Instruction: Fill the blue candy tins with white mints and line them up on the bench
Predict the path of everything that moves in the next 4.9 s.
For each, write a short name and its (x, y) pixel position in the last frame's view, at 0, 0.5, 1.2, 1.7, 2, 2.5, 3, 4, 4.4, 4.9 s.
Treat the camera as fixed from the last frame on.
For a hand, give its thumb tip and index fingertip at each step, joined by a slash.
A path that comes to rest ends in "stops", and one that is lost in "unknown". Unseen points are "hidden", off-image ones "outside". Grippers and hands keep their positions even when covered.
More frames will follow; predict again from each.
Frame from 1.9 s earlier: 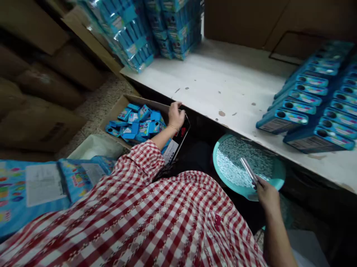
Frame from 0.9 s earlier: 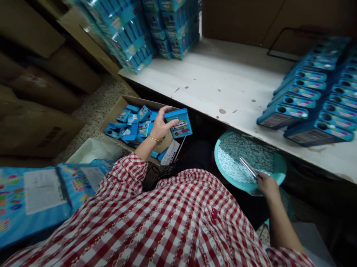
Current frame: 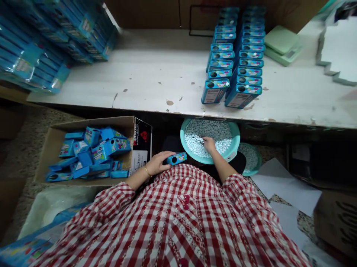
metal scoop: (199, 139) (215, 136) (215, 143) (204, 136) (210, 134) (217, 135) (201, 137) (198, 138) (197, 138) (210, 134)
blue candy tin: (177, 159) (194, 135) (190, 131) (183, 127) (194, 132) (194, 131) (182, 128) (190, 130) (182, 128) (197, 133)
left hand: (171, 165)/(176, 154) (195, 140)/(197, 131) (188, 137)/(187, 129) (181, 133)/(179, 126) (191, 137)/(192, 128) (189, 137)/(190, 129) (180, 134)/(177, 127) (185, 135)/(186, 127) (179, 134)/(177, 127) (193, 138)/(195, 130)
right hand: (204, 140)/(200, 138) (227, 139)/(218, 138) (225, 144)/(221, 145) (212, 140)/(207, 139) (223, 138)/(215, 138) (233, 138)/(226, 138) (206, 139)/(203, 138) unknown

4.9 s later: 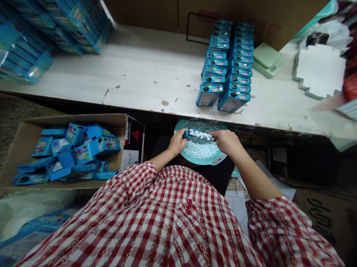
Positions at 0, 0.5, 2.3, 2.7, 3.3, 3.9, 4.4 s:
metal scoop: (203, 136) (208, 134) hidden (205, 143) (207, 140) (198, 144) hidden
blue candy tin: (191, 134) (190, 133) (213, 96) stops
blue candy tin: (108, 145) (108, 145) (95, 146) (83, 135) (169, 146) (169, 158) (173, 137)
left hand: (186, 139)/(189, 131) (185, 138)/(188, 130) (113, 149)/(111, 136) (98, 133)/(94, 130) (169, 143)/(163, 132) (169, 163)/(174, 153) (172, 145)/(171, 136)

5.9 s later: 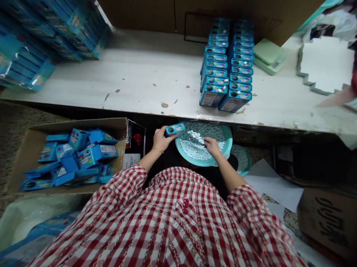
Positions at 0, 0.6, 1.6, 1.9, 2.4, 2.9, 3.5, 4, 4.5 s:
metal scoop: (196, 137) (201, 137) (199, 139) (201, 137) (217, 140) (194, 138) (200, 137) (214, 145) (196, 140)
blue candy tin: (175, 129) (190, 136) (179, 130) (191, 136) (186, 134) (176, 130) (190, 136) (186, 136) (177, 131)
left hand: (176, 136)/(171, 130) (190, 140)/(190, 133) (179, 135)/(175, 128) (190, 140)/(189, 133) (184, 139)/(182, 131) (178, 135)/(172, 129) (189, 141)/(188, 134) (183, 139)/(182, 133) (177, 136)/(173, 129)
right hand: (205, 142)/(200, 140) (211, 137)/(208, 140) (209, 143)/(204, 142) (215, 141)/(208, 141) (225, 143)/(220, 142) (201, 141)/(198, 140) (213, 141)/(207, 140) (224, 146)/(218, 144) (203, 143)/(199, 142)

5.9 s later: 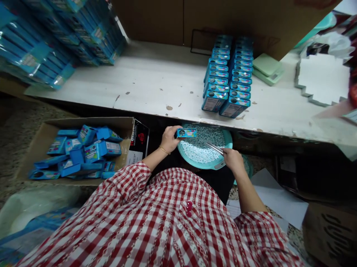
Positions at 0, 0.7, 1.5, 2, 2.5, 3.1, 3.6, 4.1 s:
metal scoop: (215, 148) (212, 155) (205, 152) (204, 148) (204, 148) (204, 149) (204, 146) (201, 139)
blue candy tin: (186, 133) (211, 109) (215, 106) stops
blue candy tin: (111, 148) (111, 148) (111, 148) (111, 148) (116, 148) (154, 172) (170, 146) (179, 135)
left hand: (183, 137)/(183, 129) (208, 112)/(206, 98) (202, 116)/(196, 98) (98, 140)/(82, 134) (114, 148)/(110, 142) (144, 177)/(152, 163) (169, 146)/(168, 140) (179, 140)/(177, 132)
right hand: (224, 153)/(220, 149) (221, 160)/(215, 156) (212, 156)/(207, 152) (208, 152)/(209, 150) unknown

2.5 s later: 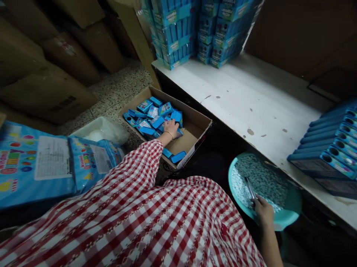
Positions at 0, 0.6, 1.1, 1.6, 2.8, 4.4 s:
metal scoop: (252, 190) (253, 190) (254, 187) (256, 179) (243, 181) (246, 183)
blue candy tin: (176, 132) (207, 181) (232, 167) (240, 161) (243, 159) (244, 163)
left hand: (177, 133)/(178, 126) (206, 183)/(214, 174) (240, 171)/(236, 162) (241, 167)/(242, 158) (242, 165)/(243, 157) (242, 168)/(244, 160)

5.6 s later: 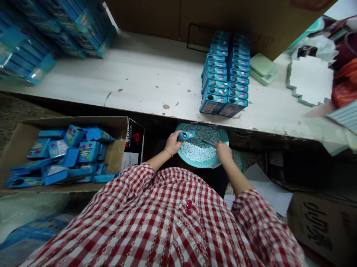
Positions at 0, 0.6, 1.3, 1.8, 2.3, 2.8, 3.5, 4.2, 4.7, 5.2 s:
metal scoop: (209, 142) (199, 143) (198, 139) (209, 141) (195, 146) (201, 141) (209, 148) (201, 145) (199, 147) (204, 144)
blue candy tin: (187, 136) (181, 131) (189, 138) (189, 136) (181, 132) (190, 139) (180, 120) (184, 94) stops
left hand: (182, 141)/(184, 133) (179, 137)/(178, 129) (185, 143)/(189, 135) (185, 141)/(187, 133) (178, 138)/(178, 130) (185, 143)/(190, 135) (176, 127)/(175, 118) (114, 127)/(110, 123) (130, 161)/(129, 159) unknown
right hand: (218, 148)/(213, 146) (207, 149)/(202, 148) (210, 143)/(207, 144) (222, 145)/(215, 141) (200, 148)/(197, 147) (216, 146)/(208, 142) (219, 153)/(213, 148) (208, 149)/(206, 147) (205, 150)/(204, 148) (210, 148)/(209, 146)

